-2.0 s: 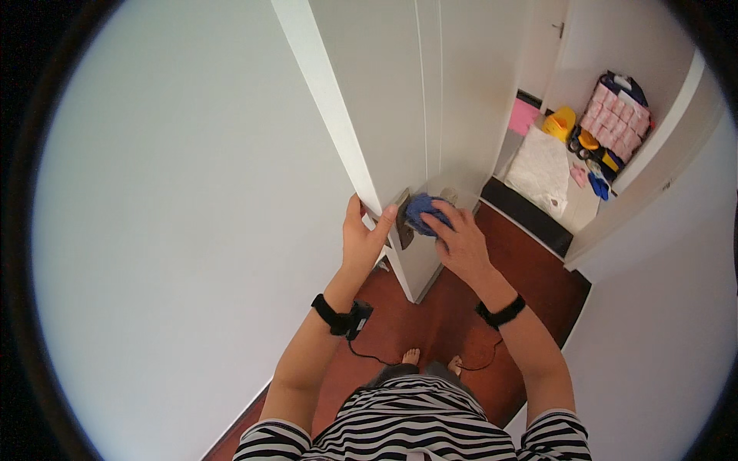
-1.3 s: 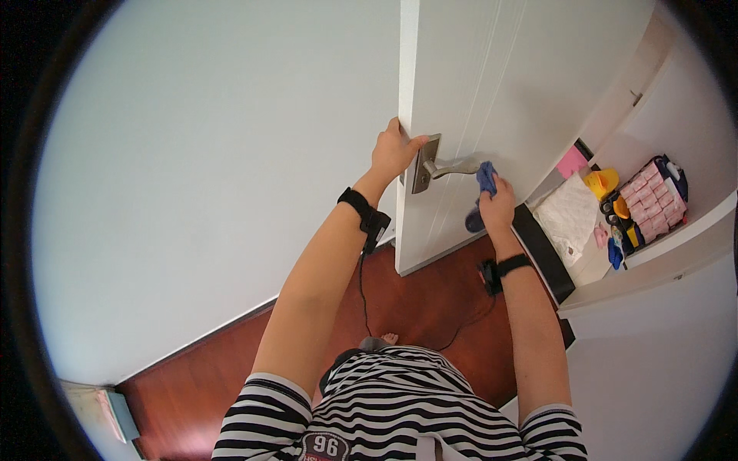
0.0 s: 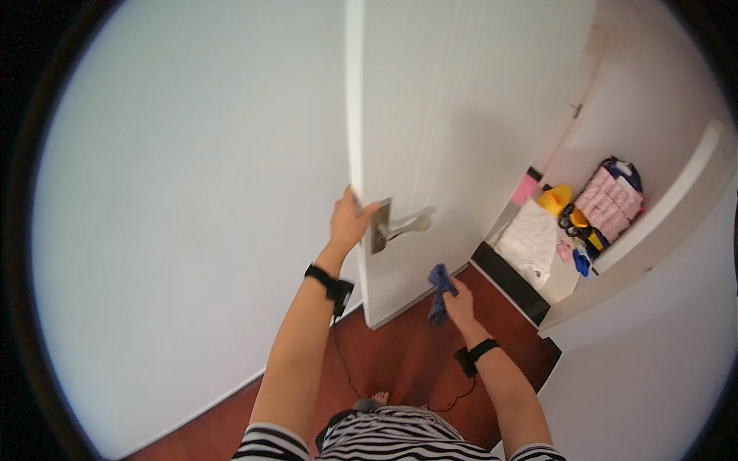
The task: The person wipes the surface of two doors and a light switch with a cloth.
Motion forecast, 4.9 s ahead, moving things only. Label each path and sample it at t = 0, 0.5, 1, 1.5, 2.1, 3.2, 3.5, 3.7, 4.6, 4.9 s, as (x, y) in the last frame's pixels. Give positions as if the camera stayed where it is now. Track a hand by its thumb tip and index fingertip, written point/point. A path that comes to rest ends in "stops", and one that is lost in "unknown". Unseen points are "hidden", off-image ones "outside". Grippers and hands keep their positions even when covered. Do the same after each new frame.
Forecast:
blue cleaning cloth: (441, 292) (531, 307) (638, 368) (661, 411) hidden hidden hidden hidden (691, 417) hidden
white door with metal lever handle: (450, 161) (614, 191) (614, 191) (614, 191) (614, 191) hidden hidden hidden hidden hidden
left hand: (389, 204)/(369, 190) (481, 234)/(483, 206) (565, 285)/(576, 278) (638, 308)/(649, 301) (684, 390)/(691, 389) (683, 396)/(688, 395) (684, 395)/(690, 394) (683, 397)/(690, 395) (686, 394)/(693, 392) (692, 379)/(698, 377)
right hand: (456, 291)/(457, 276) (541, 313)/(545, 295) (655, 368)/(645, 357) (661, 405)/(668, 411) unknown

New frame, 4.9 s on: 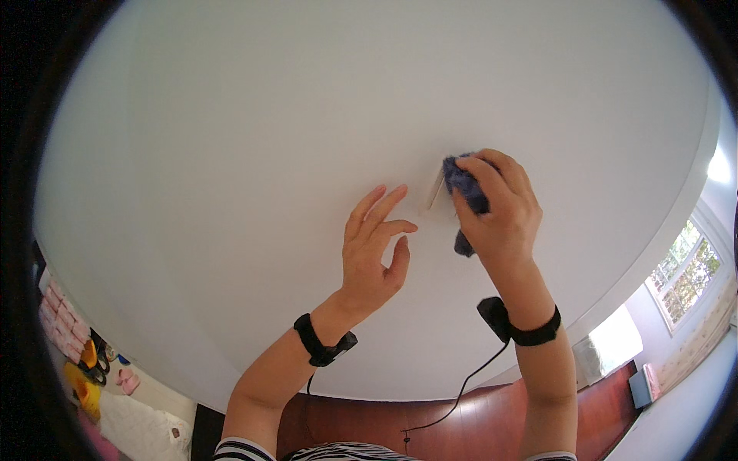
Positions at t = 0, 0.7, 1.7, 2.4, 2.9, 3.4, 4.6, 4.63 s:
blue cleaning cloth: (464, 189) (468, 234) (496, 232) (474, 195) (507, 259) (566, 345) (572, 308) (572, 307)
left hand: (399, 241)/(412, 232) (391, 245)/(405, 235) (386, 244)/(397, 231) (385, 246)/(393, 234) (414, 261)/(418, 248) (553, 325)/(564, 320) (603, 308)/(612, 302) (602, 307)/(611, 301)
right hand: (465, 189)/(467, 169) (466, 244)/(462, 229) (492, 237)/(493, 223) (468, 204)/(474, 181) (493, 267)/(514, 247) (576, 340)/(569, 333) (573, 310)/(577, 299) (572, 311)/(576, 299)

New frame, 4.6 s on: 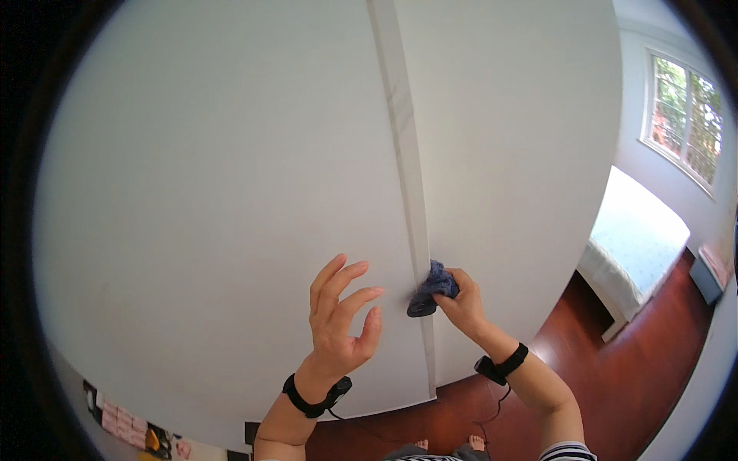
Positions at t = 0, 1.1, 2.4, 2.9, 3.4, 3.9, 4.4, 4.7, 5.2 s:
blue cleaning cloth: (434, 287) (295, 76) (393, 355) (410, 373) (425, 76) (367, 131) (429, 312) (429, 210) (446, 20)
left hand: (372, 306)/(376, 293) (355, 281)/(354, 250) (364, 264)/(354, 214) (362, 255)/(349, 209) (371, 249)/(363, 213) (367, 254)/(362, 215) (365, 250)/(359, 212) (364, 254)/(363, 213) (368, 256)/(379, 212)
right hand: (435, 293)/(440, 272) (301, 77)/(312, 63) (397, 364)/(399, 347) (414, 378)/(416, 364) (446, 89)/(432, 60) (391, 141)/(366, 122) (438, 323)/(427, 319) (448, 220)/(435, 221) (463, 33)/(440, 7)

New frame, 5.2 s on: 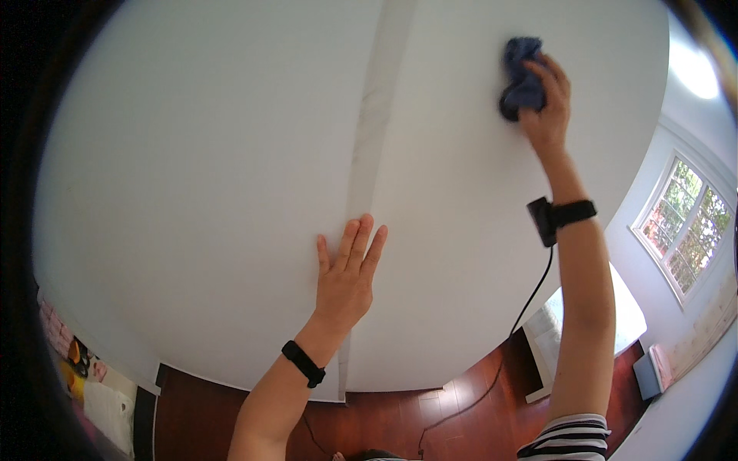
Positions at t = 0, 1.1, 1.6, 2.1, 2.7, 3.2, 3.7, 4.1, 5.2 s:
blue cleaning cloth: (522, 77) (525, 170) (516, 100) (453, 270) (550, 108) (604, 148) (609, 155) (612, 149) (610, 147)
left hand: (352, 263)/(380, 229) (409, 197)/(399, 162) (409, 205)/(397, 169) (404, 202)/(394, 168) unknown
right hand: (529, 96)/(524, 63) (522, 179)/(532, 164) (499, 134)/(517, 92) (460, 283)/(453, 279) (543, 123)/(549, 107) (594, 146)/(601, 141) (600, 143)/(611, 146) (604, 138)/(612, 142) (601, 138)/(609, 140)

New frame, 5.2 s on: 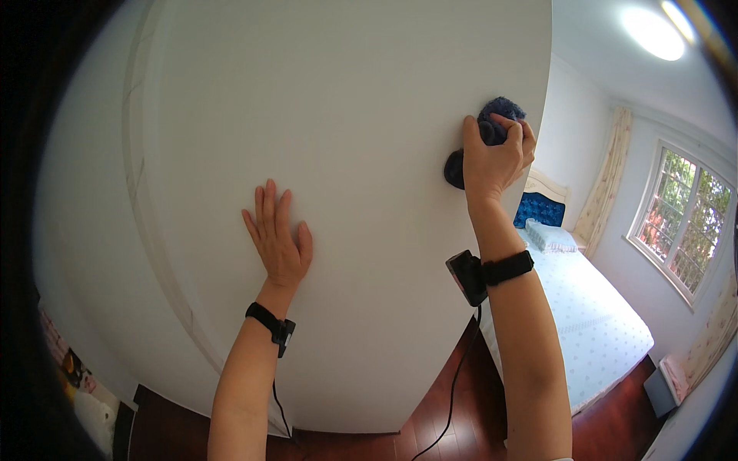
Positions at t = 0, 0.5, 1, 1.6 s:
blue cleaning cloth: (491, 129) (502, 159) (332, 165) (458, 211)
left hand: (299, 222)/(286, 191) (302, 224)/(288, 193) (297, 231)/(280, 197) (270, 251)/(251, 214)
right hand: (470, 122)/(490, 122) (488, 173)/(505, 147) (346, 190)/(327, 169) (437, 223)/(464, 202)

